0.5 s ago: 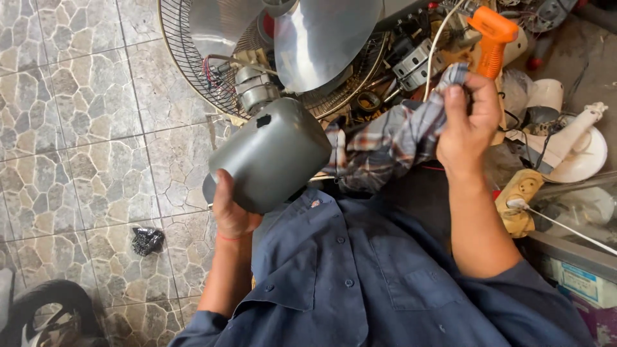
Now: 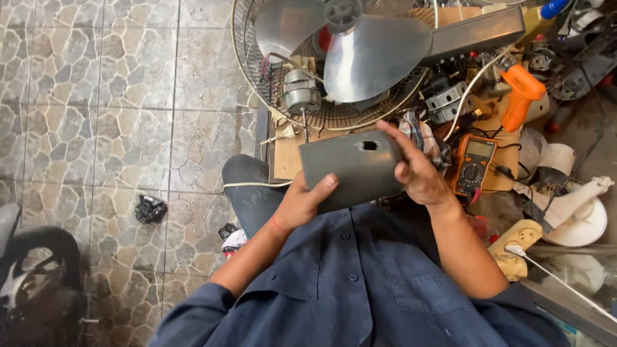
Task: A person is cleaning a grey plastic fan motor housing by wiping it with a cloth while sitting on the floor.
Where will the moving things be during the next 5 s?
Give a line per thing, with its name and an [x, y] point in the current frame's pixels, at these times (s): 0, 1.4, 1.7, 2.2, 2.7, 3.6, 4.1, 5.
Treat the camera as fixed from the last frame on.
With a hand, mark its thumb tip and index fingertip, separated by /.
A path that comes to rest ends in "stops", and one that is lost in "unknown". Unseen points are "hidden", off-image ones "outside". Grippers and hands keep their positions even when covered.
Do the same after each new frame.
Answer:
grey plastic motor housing: [352, 170] [380, 122] [357, 154] [381, 138] [373, 135] outside outside outside
translucent grey fan blade: [343, 24] [343, 24] [343, 24] [343, 24] [343, 24] [319, 50] [323, 58] [321, 44]
left hand: [337, 179]/[341, 173] [331, 150]/[333, 124] [347, 181]/[363, 148] [364, 156]/[380, 144] [358, 168]/[363, 140] [271, 30]/[270, 19] [276, 33]/[273, 26] [285, 45]/[269, 18]
right hand: [393, 174]/[372, 123] [453, 113]/[411, 97] [408, 146]/[395, 95] [430, 142]/[410, 105] [402, 155]/[402, 100] [336, 139]/[342, 129] [332, 139]/[336, 119] [341, 133]/[340, 124]

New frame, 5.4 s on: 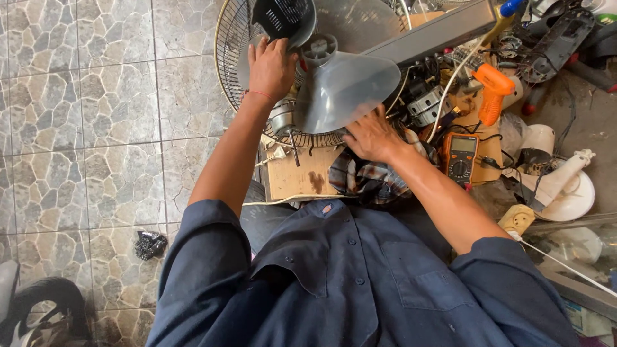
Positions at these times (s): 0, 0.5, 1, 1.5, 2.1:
round grey slotted motor cover: hidden [372, 136] [377, 140] [353, 134] [350, 125]
left hand: [293, 57]/[283, 40] [298, 47]/[282, 30] [346, 139]/[321, 123] [324, 126]/[334, 115] [315, 115]/[336, 105]
right hand: [346, 136]/[344, 122] [369, 169]/[364, 156] [361, 179]/[362, 171] [463, 64]/[475, 51] [528, 63]/[538, 61]

